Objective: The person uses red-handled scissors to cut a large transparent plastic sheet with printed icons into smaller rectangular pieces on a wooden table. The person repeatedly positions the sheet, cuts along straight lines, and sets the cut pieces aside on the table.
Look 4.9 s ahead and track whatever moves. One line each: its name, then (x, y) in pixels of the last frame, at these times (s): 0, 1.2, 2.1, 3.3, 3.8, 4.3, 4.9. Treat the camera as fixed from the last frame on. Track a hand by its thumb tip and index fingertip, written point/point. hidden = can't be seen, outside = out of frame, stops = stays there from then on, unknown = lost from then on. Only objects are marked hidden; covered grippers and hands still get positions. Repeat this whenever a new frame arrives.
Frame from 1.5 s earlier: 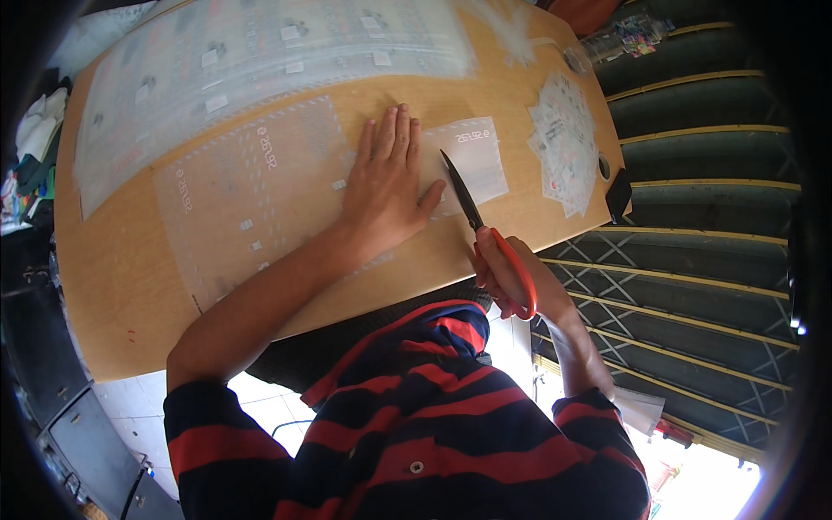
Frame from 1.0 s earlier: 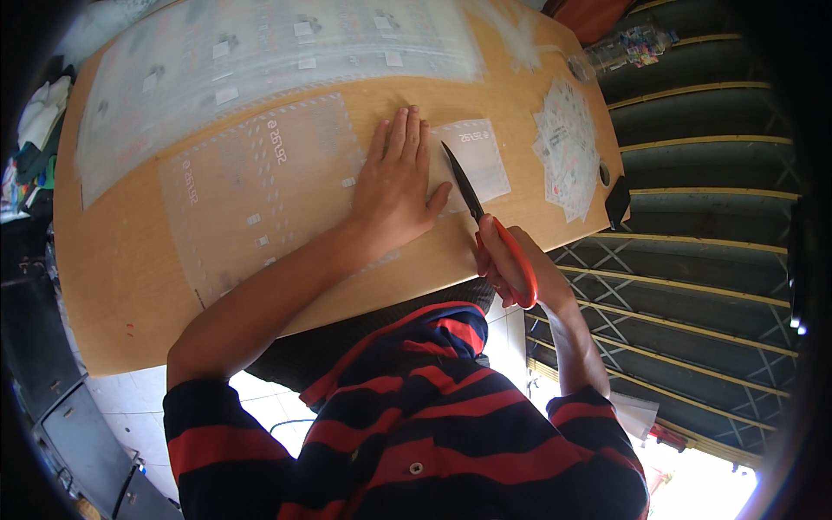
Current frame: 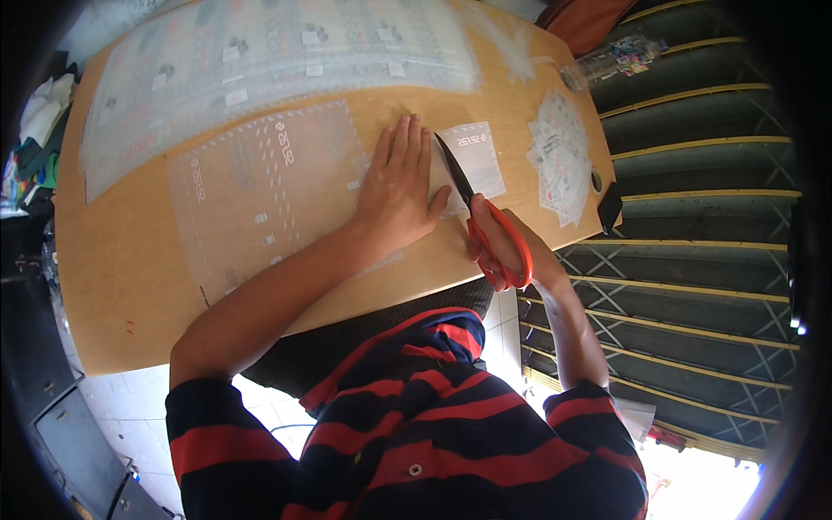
red-handled scissors: (476, 208) (525, 281) (526, 287) (503, 301) (486, 326) (484, 327) (508, 306)
transparent plastic sheet with printed icons: (289, 201) (369, 245) (333, 202) (278, 209) (376, 191) (397, 179) (401, 184)
left hand: (444, 187)/(424, 130) (430, 282)/(453, 221) (461, 277)/(495, 229) (310, 188)/(282, 144) (343, 229)/(354, 174) (396, 148)/(397, 118) (426, 213)/(436, 159)
right hand: (479, 194)/(484, 256) (535, 286)/(503, 320) (544, 295)/(500, 325) (520, 319)/(477, 332) (504, 345)/(476, 350) (499, 340)/(470, 360) (535, 311)/(494, 347)

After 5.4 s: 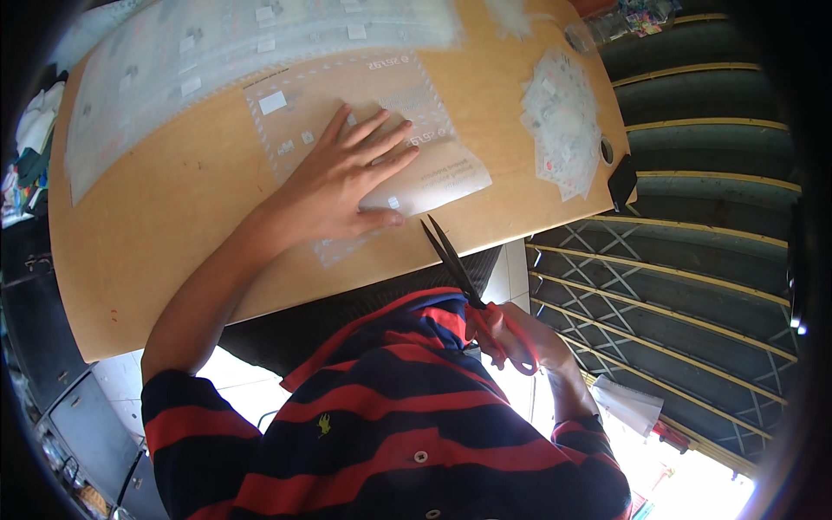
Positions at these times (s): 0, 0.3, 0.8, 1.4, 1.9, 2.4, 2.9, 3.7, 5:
red-handled scissors: (478, 303) (468, 291) (461, 282) (463, 282) (459, 279) (453, 276) (453, 310) (454, 300) (456, 283)
transparent plastic sheet with printed icons: (367, 153) (370, 154) (366, 158) (367, 158) (362, 157) (370, 166) (394, 197) stops
left hand: (393, 223)/(414, 149) (400, 216)/(418, 148) (399, 201)/(410, 136) (401, 200)/(411, 135) (375, 146)/(349, 95) (389, 168)/(372, 107) (412, 210)/(402, 144) (401, 203)/(398, 148) (411, 212)/(405, 153)
right hand: (499, 313)/(470, 342) (474, 303)/(464, 329) (463, 291)/(460, 327) (461, 288)/(464, 327) (457, 285)/(464, 328) (450, 285)/(452, 322) (442, 328)/(443, 338) (444, 316)/(444, 329) (442, 288)/(442, 315)

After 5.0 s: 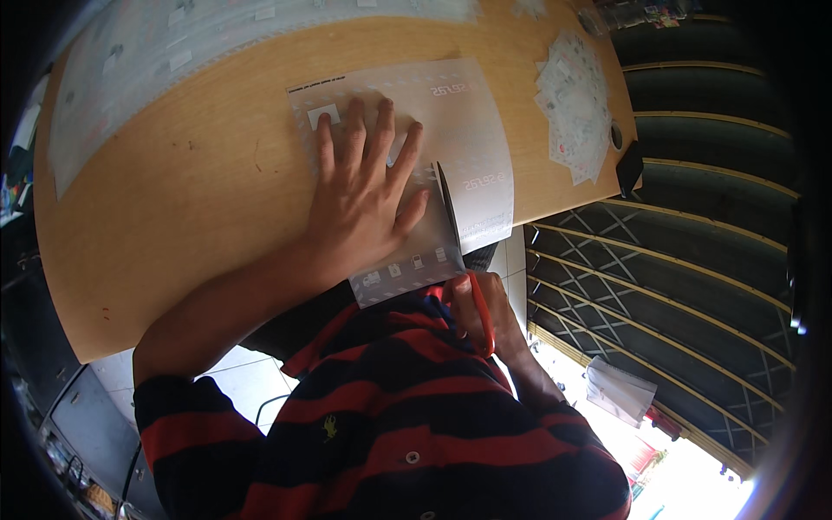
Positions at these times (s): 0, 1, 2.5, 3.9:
red-handled scissors: (465, 266) (471, 249) (445, 283) (448, 252)
transparent plastic sheet with printed icons: (406, 178) (409, 180) (390, 210) (380, 198)
left hand: (420, 191)/(415, 128) (431, 200)/(425, 131) (385, 132)/(366, 120) (389, 122)/(374, 119)
right hand: (452, 273)/(448, 299) (471, 247)/(462, 300) (445, 306)/(436, 297) (434, 281)/(446, 272)

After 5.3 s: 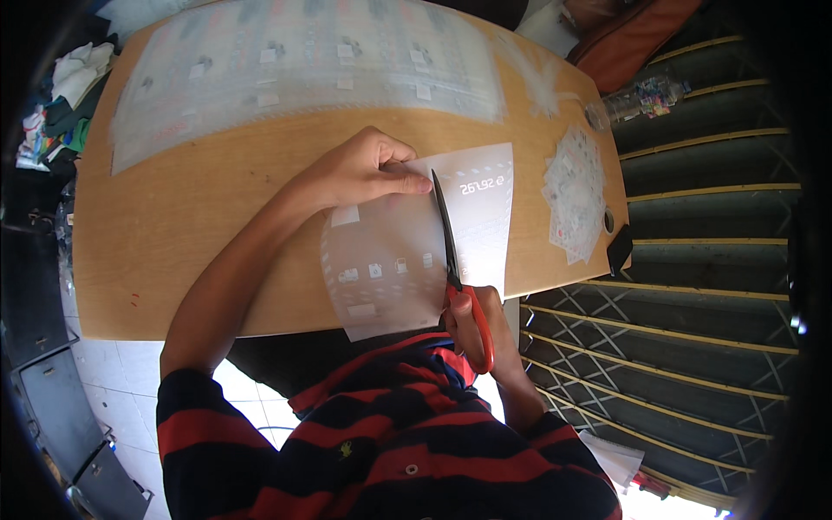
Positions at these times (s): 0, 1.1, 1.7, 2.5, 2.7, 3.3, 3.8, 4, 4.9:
red-handled scissors: (455, 279) (474, 242) (523, 292) (503, 359) (492, 359) (492, 347) (489, 343) (489, 347) (483, 344)
transparent plastic sheet with printed icons: (410, 243) (342, 226) (362, 212) stops
long transparent plastic piece with printed text: hidden (446, 194) (459, 237) (447, 284) (444, 285) (438, 289) (437, 289) (436, 289) (436, 297)
left hand: (431, 191)/(416, 190) (354, 139)/(347, 127) (423, 226)/(445, 209) (424, 310)/(457, 287) (431, 312)/(471, 287) (434, 314)/(469, 290) (435, 315)/(463, 296) (433, 315)/(460, 293) (436, 321)/(456, 304)
right hand: (454, 295)/(457, 323) (485, 250)/(459, 286) (539, 310)/(489, 320) (509, 373)/(482, 380) (493, 371)/(478, 383) (498, 360)/(483, 385) (489, 353)/(482, 378) (492, 356)/(478, 374) (482, 355)/(479, 380)

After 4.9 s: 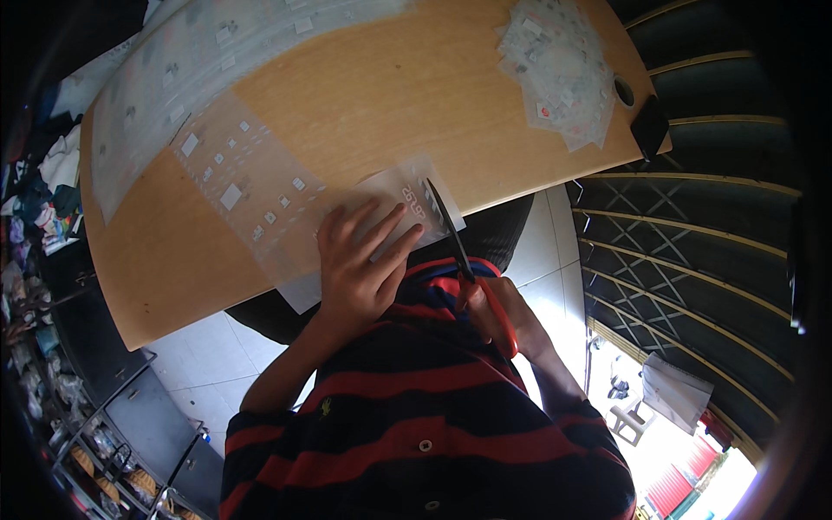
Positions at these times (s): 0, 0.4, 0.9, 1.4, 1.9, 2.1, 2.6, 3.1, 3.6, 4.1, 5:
red-handled scissors: (469, 272) (469, 272) (468, 269) (469, 268) (462, 249) (458, 246) (440, 208) (481, 201) (515, 210) (516, 232) (413, 246)
long transparent plastic piece with printed text: (367, 231) (367, 233) (365, 242) (363, 248) (358, 235) (354, 232) (329, 205) (293, 207) (248, 226) stops
thin transparent plastic strip: hidden hidden hidden hidden (449, 201) (449, 201) (449, 201) (449, 201) (435, 157) outside hidden
left hand: (399, 255)/(415, 231) (399, 259)/(416, 235) (406, 266)/(425, 247) (412, 274)/(428, 259) (402, 265)/(424, 253) (399, 263)/(420, 253) (360, 233)/(379, 221) (393, 234)/(389, 185) (403, 166)/(419, 151) outside (253, 171)/(247, 139)
right hand: (464, 287)/(477, 316) (460, 287)/(480, 319) (456, 287)/(474, 312) (457, 284)/(474, 309) (450, 259)/(472, 301) (449, 260)/(470, 293) (432, 219)/(452, 259) (486, 211)/(469, 254) (522, 215)/(491, 252) (527, 237)/(492, 270) (411, 300)/(390, 263)

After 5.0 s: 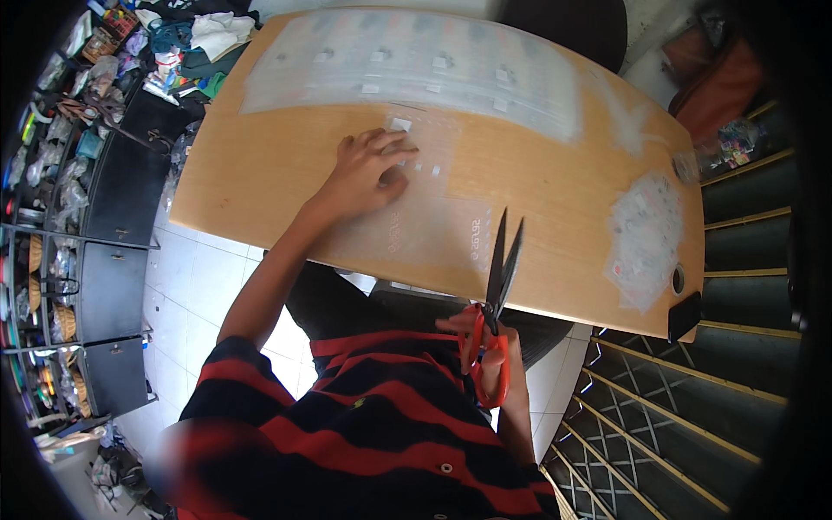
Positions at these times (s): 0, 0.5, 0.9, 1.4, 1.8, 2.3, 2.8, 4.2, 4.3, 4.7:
red-handled scissors: (491, 313) (462, 283) (443, 272) (507, 339) (505, 323) (495, 315) (499, 314) (493, 321) (492, 317) (492, 313)
transparent plastic sheet with printed icons: (406, 175) (399, 184) (414, 173) (416, 176) (416, 173) (419, 171) (438, 169) (435, 182) stops
left hand: (399, 180)/(411, 155) (381, 184)/(415, 180) (452, 172)/(448, 150) (475, 159)/(463, 131) (477, 158)/(465, 133) (477, 159)/(468, 147) (477, 151)/(470, 154) (491, 168)/(482, 164) stops
right hand: (474, 348)/(461, 317) (431, 321)/(446, 286) (423, 308)/(422, 285) (512, 359)/(477, 358) (507, 338)/(477, 349) (487, 327)/(480, 347) (487, 334)/(487, 335) (468, 334)/(476, 345) (468, 330)/(476, 343) (466, 324)/(477, 343)

